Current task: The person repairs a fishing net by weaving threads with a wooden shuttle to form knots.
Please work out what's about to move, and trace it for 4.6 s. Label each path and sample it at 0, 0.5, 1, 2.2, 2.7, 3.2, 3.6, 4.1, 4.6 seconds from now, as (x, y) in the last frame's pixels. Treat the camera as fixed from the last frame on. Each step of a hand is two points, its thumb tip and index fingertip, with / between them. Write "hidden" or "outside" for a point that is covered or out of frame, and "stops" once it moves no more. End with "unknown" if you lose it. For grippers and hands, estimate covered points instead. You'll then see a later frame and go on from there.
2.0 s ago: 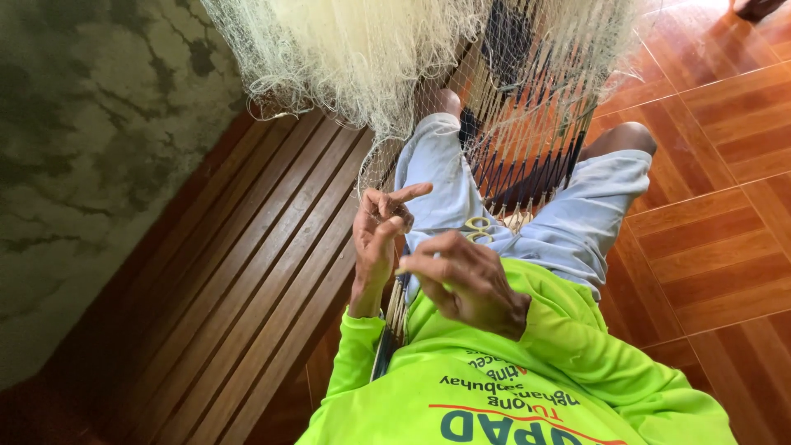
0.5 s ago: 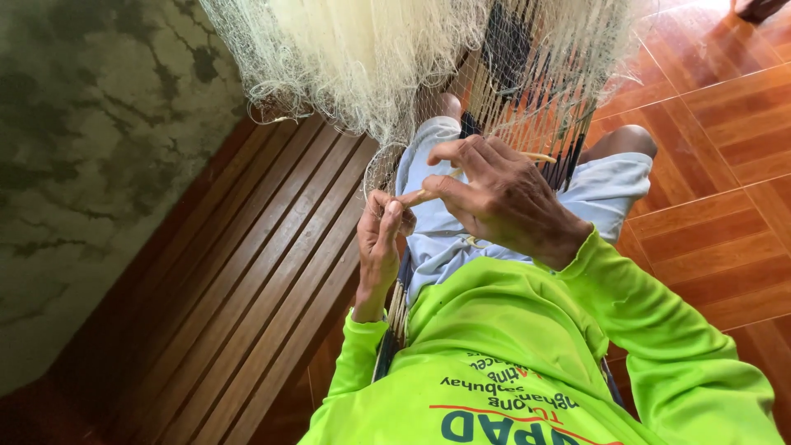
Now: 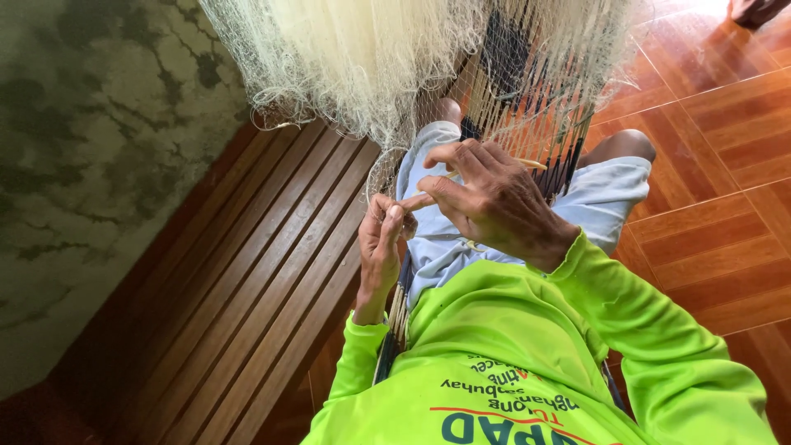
right hand: (433, 183)/(429, 186) (428, 186)/(422, 188) (424, 186)/(419, 185) (433, 187)/(416, 189) (431, 181)/(416, 186) (427, 181)/(416, 180) (428, 185)/(417, 189) (427, 190)/(419, 198) (430, 189)/(430, 203)

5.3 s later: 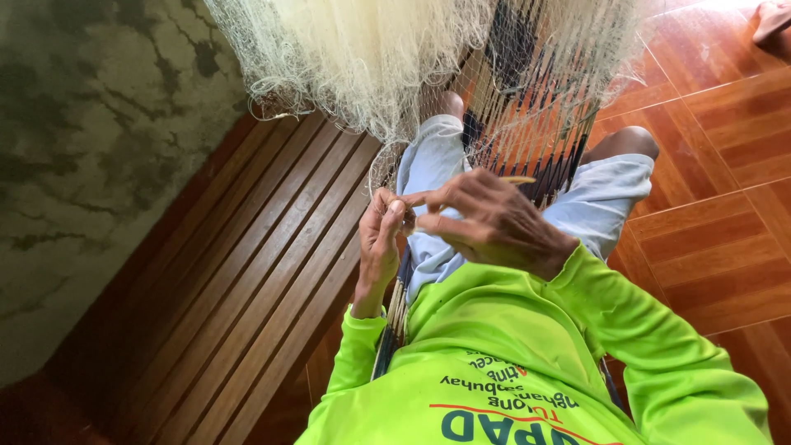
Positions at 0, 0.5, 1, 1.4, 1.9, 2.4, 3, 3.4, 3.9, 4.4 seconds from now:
yellow wooden netting shuttle: (482, 188) (492, 166) (489, 165) (486, 166) (485, 165) (482, 167) (479, 168) (480, 176) (461, 231) (444, 257)
right hand: (434, 221)/(425, 222) (433, 185)/(429, 188) (428, 187)/(430, 193) (431, 195)/(432, 202) (432, 189)/(433, 203) (435, 185)/(426, 202) (430, 201)/(428, 206) (429, 215)/(431, 219) (418, 258)/(404, 249) (443, 293)/(432, 285)

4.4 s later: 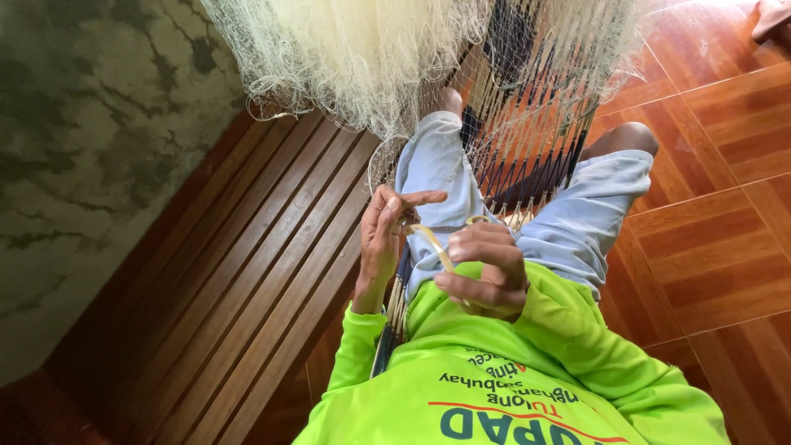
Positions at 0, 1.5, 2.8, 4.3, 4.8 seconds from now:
yellow wooden netting shuttle: (442, 256) (470, 291) (480, 232) (466, 230) (507, 210)
left hand: (393, 199)/(399, 213) (387, 198)/(390, 212) (379, 199)/(386, 211) (381, 201)/(389, 214) (368, 198)/(375, 212)
right hand: (442, 292)/(431, 284) (452, 290)/(432, 281) (479, 227)/(450, 207) (448, 224)/(434, 211) (517, 192)/(504, 184)

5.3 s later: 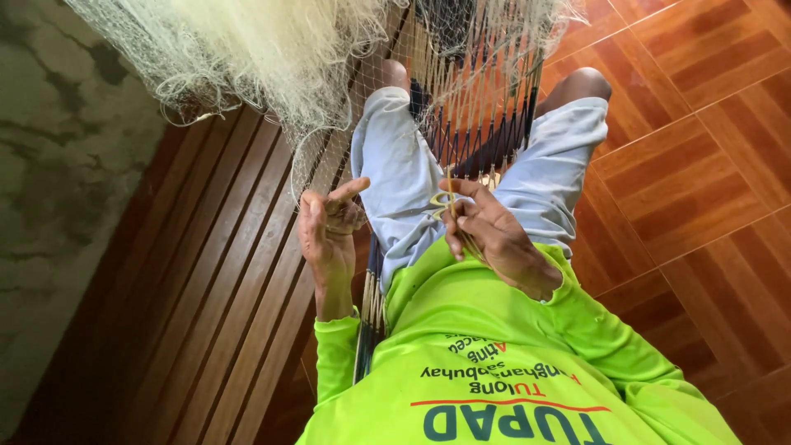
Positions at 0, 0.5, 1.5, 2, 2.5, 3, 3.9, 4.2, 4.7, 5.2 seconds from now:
yellow wooden netting shuttle: (452, 210) (456, 222) (464, 214) (453, 223) (456, 236) (462, 238) (443, 246) (439, 245) (446, 245) (496, 223)
left hand: (309, 203)/(324, 211) (306, 204)/(320, 211) (301, 207)/(314, 215) (299, 207)/(312, 215) (298, 208)/(313, 214) (296, 206)/(311, 214) (288, 206)/(303, 211) (290, 203)/(305, 211) (299, 200)/(313, 208) (306, 203)/(320, 212)
right hand: (461, 221)/(444, 179) (463, 222)/(448, 180) (478, 218)/(448, 187) (462, 227)/(446, 222) (461, 228)/(448, 230) (473, 234)/(457, 234) (455, 233)/(427, 241) (446, 251)/(424, 250) (441, 246)/(440, 264) (499, 205)/(477, 221)

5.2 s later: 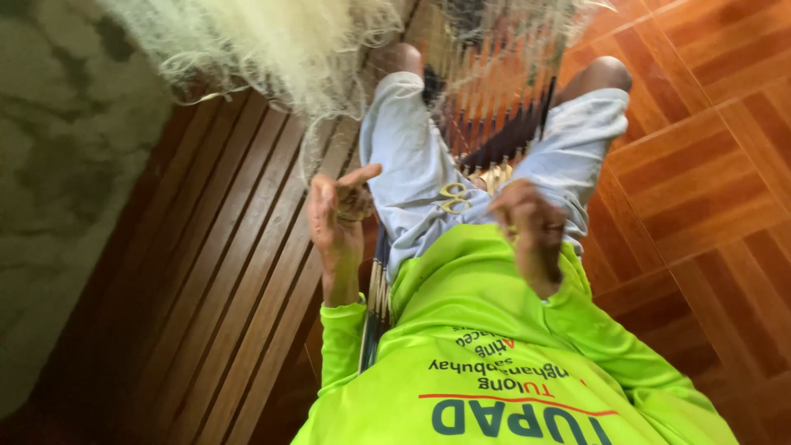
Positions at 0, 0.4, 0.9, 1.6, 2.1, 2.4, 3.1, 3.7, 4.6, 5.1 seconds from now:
yellow wooden netting shuttle: (510, 218) (606, 168) (559, 204) (413, 206) (414, 203) (417, 198) (413, 195) (398, 202) (439, 198) (422, 196)
left hand: (320, 190)/(334, 200) (328, 199)/(332, 211) (322, 192)/(323, 201) (332, 195)/(340, 202) (335, 195)/(343, 201) (337, 194)/(344, 200) (336, 193)/(343, 199) (344, 195)/(353, 199) (329, 191)/(343, 200) (321, 194)/(334, 200)
right hand: (515, 199)/(492, 215) (626, 166)/(588, 168) (554, 231)/(538, 209) (424, 212)/(406, 200) (422, 209)/(406, 198) (425, 204)/(406, 190) (423, 199)/(402, 187) (405, 205)/(392, 195) (438, 196)/(428, 199) (423, 209)/(411, 202)

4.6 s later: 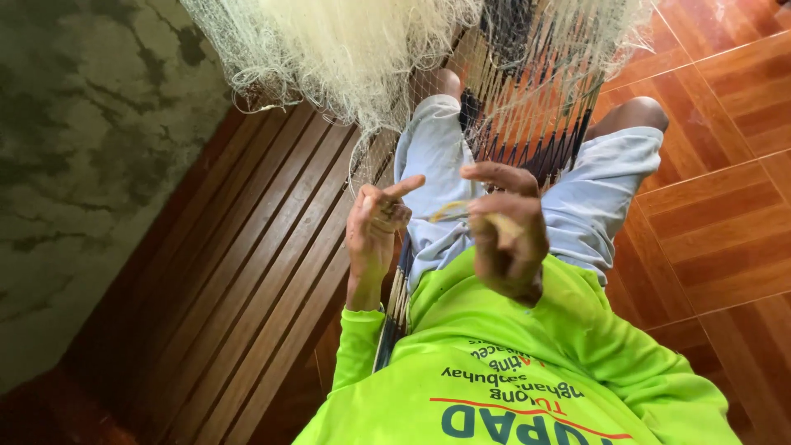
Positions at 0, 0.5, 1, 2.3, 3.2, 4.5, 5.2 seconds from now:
yellow wooden netting shuttle: (476, 213) (456, 210) (456, 190) (341, 210) (443, 203) (429, 206) (415, 226)
left hand: (366, 197)/(377, 207) (357, 199)/(368, 206) (359, 200)/(369, 206) (379, 202)/(384, 200) (381, 204)/(376, 216) (387, 202)/(387, 218) (395, 200)/(395, 217)
right hand: (476, 211)/(466, 212) (456, 222)/(444, 215) (432, 209)/(441, 231) (352, 210)/(360, 214) (438, 210)/(419, 192) (429, 207)/(431, 203) (404, 230)/(390, 213)

